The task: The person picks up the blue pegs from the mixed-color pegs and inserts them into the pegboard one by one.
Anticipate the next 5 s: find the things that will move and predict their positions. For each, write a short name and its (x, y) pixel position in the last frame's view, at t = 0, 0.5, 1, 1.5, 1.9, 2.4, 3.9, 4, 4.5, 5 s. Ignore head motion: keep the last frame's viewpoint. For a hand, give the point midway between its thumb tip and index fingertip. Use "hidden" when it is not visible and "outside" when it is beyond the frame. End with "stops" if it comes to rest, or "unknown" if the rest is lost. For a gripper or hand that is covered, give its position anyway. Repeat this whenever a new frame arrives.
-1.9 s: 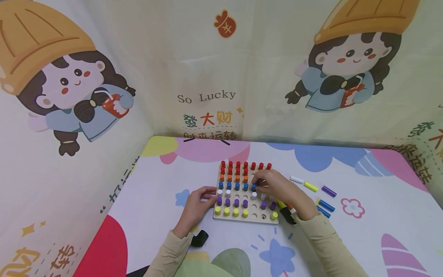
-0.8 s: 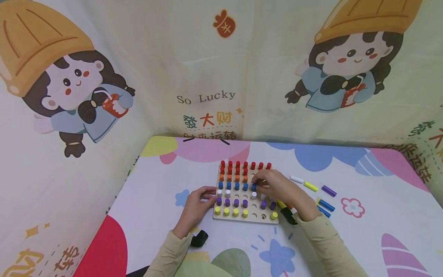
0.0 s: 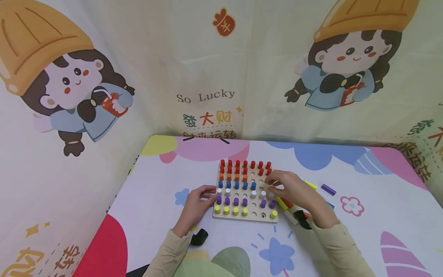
right hand: (267, 191) (277, 195) (289, 197) (297, 199) (302, 200) (309, 205) (314, 210) (313, 210) (311, 208) (307, 205)

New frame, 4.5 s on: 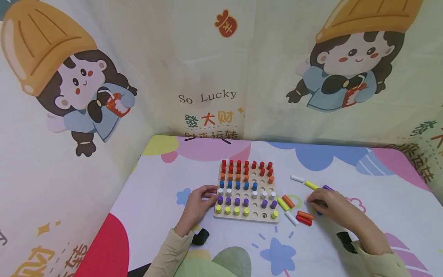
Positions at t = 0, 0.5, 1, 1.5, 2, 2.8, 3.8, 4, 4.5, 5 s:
blue peg: (320, 209) (314, 204) (307, 199) (298, 194) (288, 190) (278, 186) (268, 186) (267, 186) (264, 186) (263, 187)
right hand: (311, 208) (307, 205) (301, 200) (294, 194) (286, 191) (276, 186) (267, 186) (265, 186) (262, 187) (261, 188)

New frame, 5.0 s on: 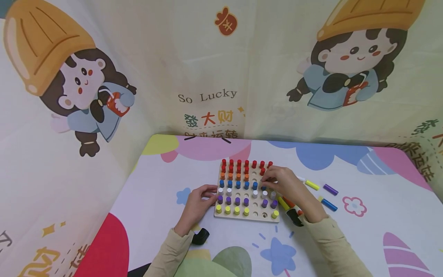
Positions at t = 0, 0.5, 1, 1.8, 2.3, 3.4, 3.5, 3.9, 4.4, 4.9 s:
right hand: (262, 187) (263, 187) (264, 187) (265, 187) (261, 187) (260, 190) (260, 190) (262, 189) (270, 190) (281, 191)

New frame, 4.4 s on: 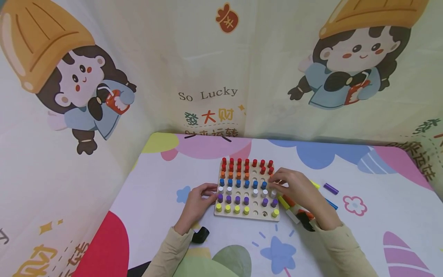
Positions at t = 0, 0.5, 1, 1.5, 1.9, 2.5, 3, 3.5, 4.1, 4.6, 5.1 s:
blue peg: (332, 205) hidden hidden hidden hidden hidden (329, 199) (329, 199) (325, 195) (319, 191) (311, 189)
right hand: (271, 190) (282, 191) (292, 192) (302, 193) (310, 195) (319, 200) (323, 205) (324, 205) (318, 201) (311, 197) (304, 194)

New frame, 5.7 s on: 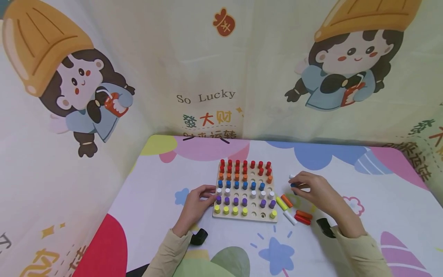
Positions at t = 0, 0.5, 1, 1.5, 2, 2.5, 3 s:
blue peg: (296, 185) (289, 186) (282, 186) (276, 185) (272, 186) stops
right hand: (292, 191) (286, 189) (281, 189) (275, 189) (272, 189) stops

